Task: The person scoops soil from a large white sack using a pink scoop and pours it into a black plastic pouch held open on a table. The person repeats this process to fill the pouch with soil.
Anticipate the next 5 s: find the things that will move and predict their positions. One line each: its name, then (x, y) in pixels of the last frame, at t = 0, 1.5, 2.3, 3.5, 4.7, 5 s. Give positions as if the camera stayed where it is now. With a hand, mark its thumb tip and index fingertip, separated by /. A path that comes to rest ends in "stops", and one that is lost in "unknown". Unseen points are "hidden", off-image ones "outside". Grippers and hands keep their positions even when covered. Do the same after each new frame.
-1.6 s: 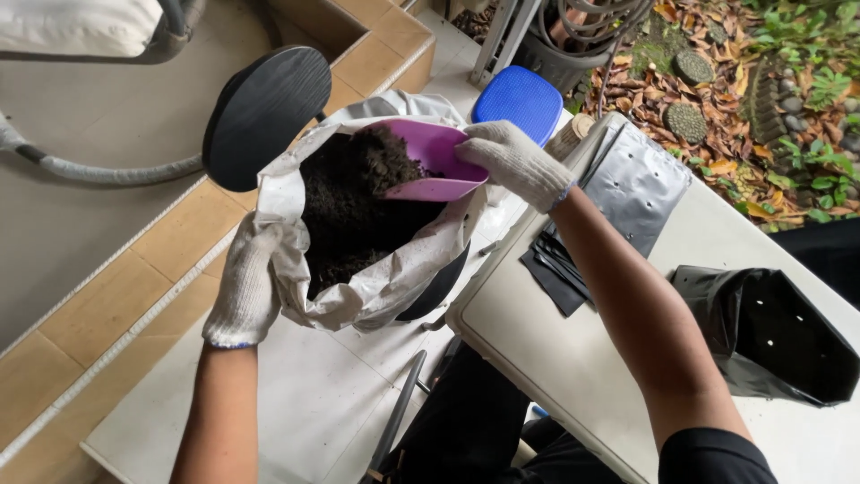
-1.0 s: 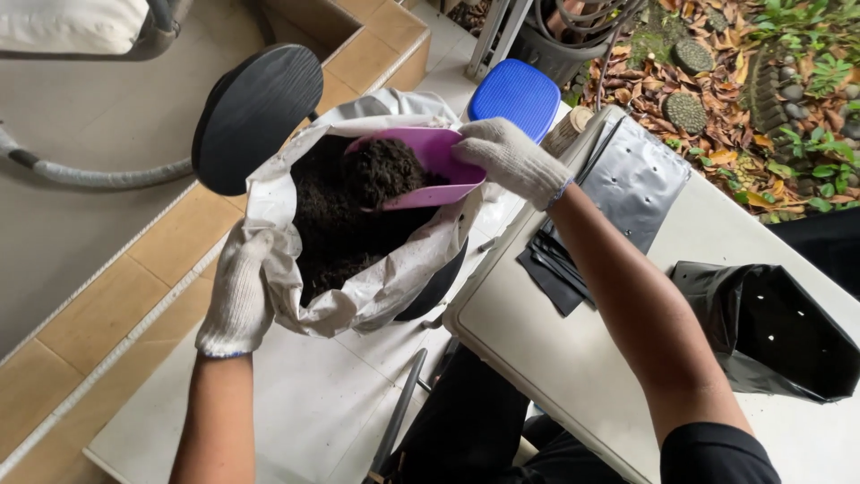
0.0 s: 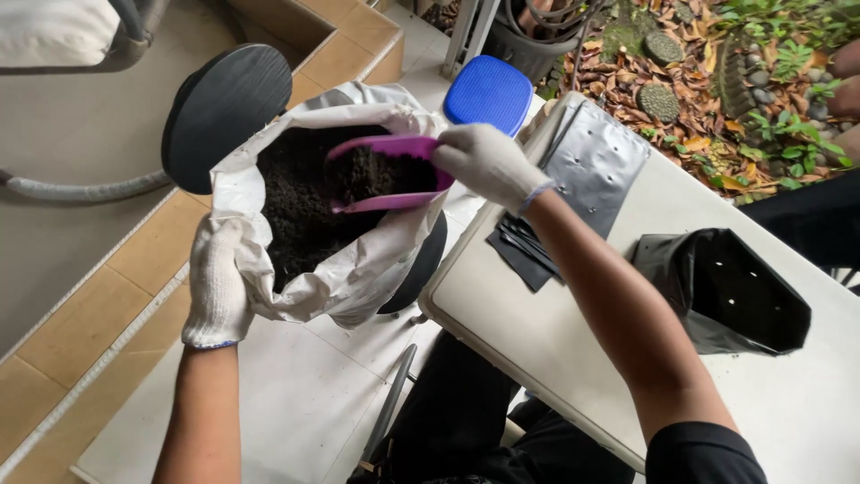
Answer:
pink plastic scoop: (390, 173) (730, 279) (791, 328) (758, 319) stops
left hand: (237, 223)/(241, 221) (655, 242)/(651, 235) (774, 328)/(729, 308) (769, 325)/(712, 306) (765, 318)/(712, 301) (777, 308)/(749, 286)
right hand: (429, 158)/(428, 168) (813, 284)/(810, 306) outside/(851, 342) (833, 318)/(815, 321) (833, 314)/(808, 311) (831, 314)/(810, 312)

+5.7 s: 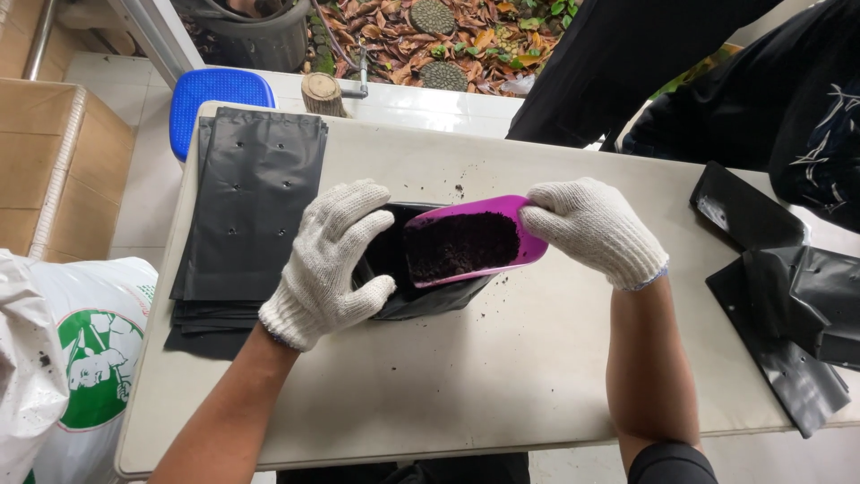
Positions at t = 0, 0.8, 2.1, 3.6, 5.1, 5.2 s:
pink plastic scoop: (474, 242) (478, 242) (486, 235) (488, 239) (491, 233) (488, 242)
right hand: (522, 213)/(518, 217) (526, 211)/(525, 217) (535, 209)/(546, 223) (538, 209)/(546, 222) (538, 211)/(536, 215) (537, 213)/(535, 215)

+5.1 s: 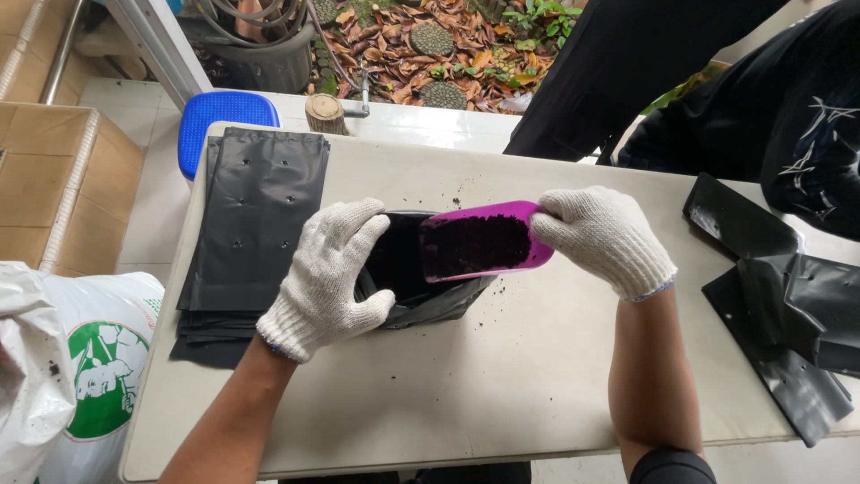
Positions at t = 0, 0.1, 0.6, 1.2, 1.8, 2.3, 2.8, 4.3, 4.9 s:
right hand: (529, 220)/(528, 224) (529, 222)/(527, 224) (528, 221)/(534, 229) (526, 222)/(549, 237) (529, 224)/(557, 240) (532, 224)/(560, 237) (529, 224)/(551, 240) stops

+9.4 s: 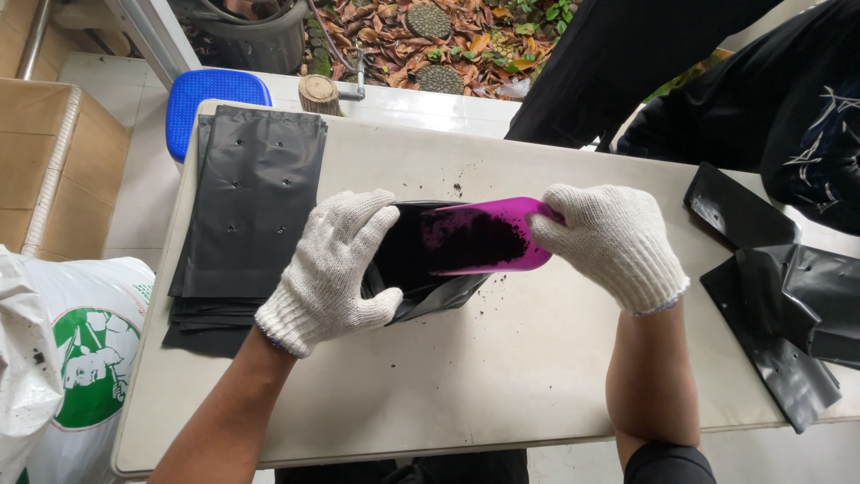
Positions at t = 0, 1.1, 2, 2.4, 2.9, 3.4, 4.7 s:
left hand: (395, 288)/(397, 212) (392, 310)/(406, 220) (386, 282)/(363, 201) (371, 233)/(367, 230) (376, 231)/(368, 227) (377, 237)/(368, 227) (383, 239)/(374, 225)

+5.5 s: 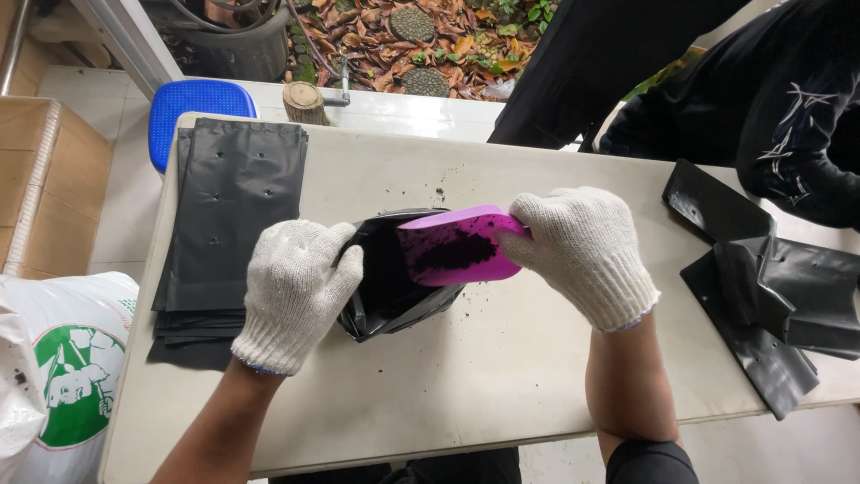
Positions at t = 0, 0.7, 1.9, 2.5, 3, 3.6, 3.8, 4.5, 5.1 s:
pink plastic scoop: (462, 246) (464, 240) (457, 238) (449, 253) (399, 242) (434, 243) (422, 233) (438, 252) (425, 255)
left hand: (363, 248)/(351, 233) (365, 247)/(352, 232) (365, 247)/(355, 234) (351, 240)/(341, 242) (348, 238)/(342, 240) (339, 239)/(341, 242) (342, 244)/(338, 249) (339, 244)/(343, 243) (342, 237)/(339, 233)
right hand: (495, 232)/(528, 230) (500, 231)/(530, 230) (487, 232)/(512, 216) (470, 217)/(498, 222) (411, 189)/(439, 215) (449, 229)/(485, 230) (479, 191)/(469, 213) (544, 273)/(470, 239) (489, 272)/(479, 241)

